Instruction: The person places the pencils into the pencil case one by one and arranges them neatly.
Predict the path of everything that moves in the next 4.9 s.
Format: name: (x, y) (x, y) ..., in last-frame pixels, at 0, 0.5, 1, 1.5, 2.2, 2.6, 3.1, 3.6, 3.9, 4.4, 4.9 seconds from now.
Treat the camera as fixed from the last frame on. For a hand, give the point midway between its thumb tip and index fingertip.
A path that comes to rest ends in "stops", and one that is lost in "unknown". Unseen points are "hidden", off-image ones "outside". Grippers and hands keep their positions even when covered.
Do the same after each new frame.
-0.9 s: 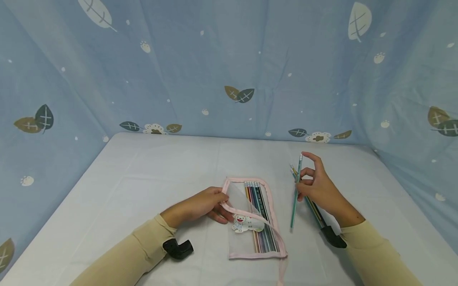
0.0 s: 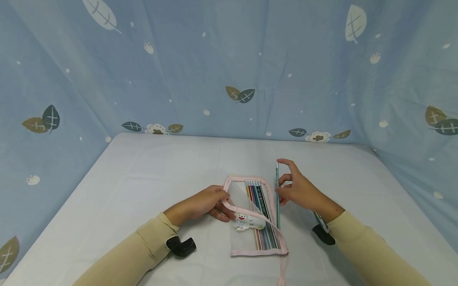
teal pencil: (278, 196) (272, 203) (271, 209) (270, 212) stops
right hand: (276, 175) (266, 180) (263, 186) (260, 189) (259, 189) (262, 192) (275, 186) (291, 172) (299, 171) (304, 177) (305, 183)

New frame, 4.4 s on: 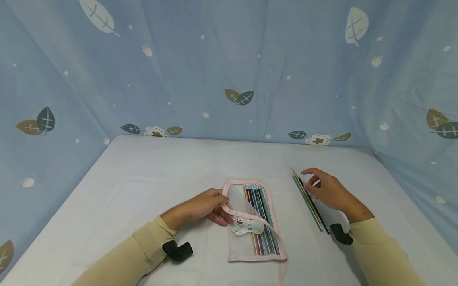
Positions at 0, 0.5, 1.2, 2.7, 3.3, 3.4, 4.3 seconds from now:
dark blue pencil: (311, 203) (311, 203) (315, 205) (311, 196) (299, 193) (296, 192) (279, 201)
right hand: (303, 181) (304, 186) (305, 188) (305, 173) (299, 168) (297, 168) (280, 178)

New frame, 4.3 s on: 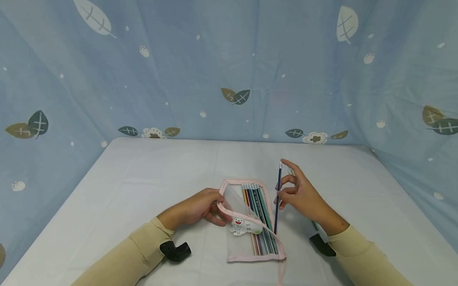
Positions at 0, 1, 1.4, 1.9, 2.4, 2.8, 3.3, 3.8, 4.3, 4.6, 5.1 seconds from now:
dark blue pencil: (278, 199) (271, 210) (269, 214) (266, 217) stops
right hand: (278, 176) (266, 188) (261, 191) (255, 194) (253, 194) (256, 193) (274, 188) (286, 183) (297, 183) (298, 185) (300, 187)

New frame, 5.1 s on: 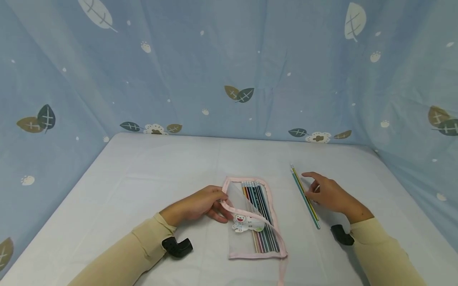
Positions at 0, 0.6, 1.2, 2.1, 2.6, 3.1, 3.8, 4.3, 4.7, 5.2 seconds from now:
yellow pencil: (306, 195) (309, 196) (310, 197) (304, 187) (294, 187) (277, 189) (269, 197) (268, 205) (270, 211) (269, 216)
right hand: (303, 186) (304, 188) (307, 188) (299, 182) (288, 180) (274, 183) (264, 185) (262, 185) (261, 191) (258, 194)

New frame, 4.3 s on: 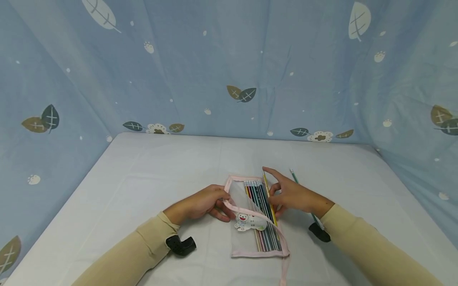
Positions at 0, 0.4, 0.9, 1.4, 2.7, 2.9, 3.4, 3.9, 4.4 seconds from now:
yellow pencil: (271, 204) (272, 211) (271, 215) (268, 217) stops
right hand: (264, 185) (264, 191) (261, 194) (258, 195) (294, 179) (298, 180) (301, 182) (299, 185) (299, 186)

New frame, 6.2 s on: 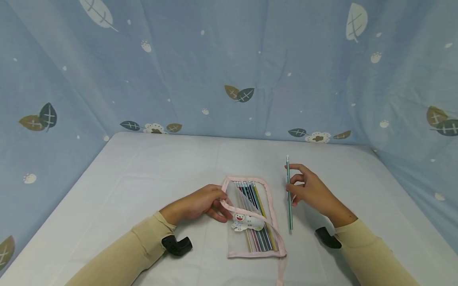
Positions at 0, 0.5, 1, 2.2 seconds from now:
teal pencil: (289, 194) (280, 198) (273, 200) (267, 216)
right hand: (285, 177) (277, 179) (268, 181) (258, 196)

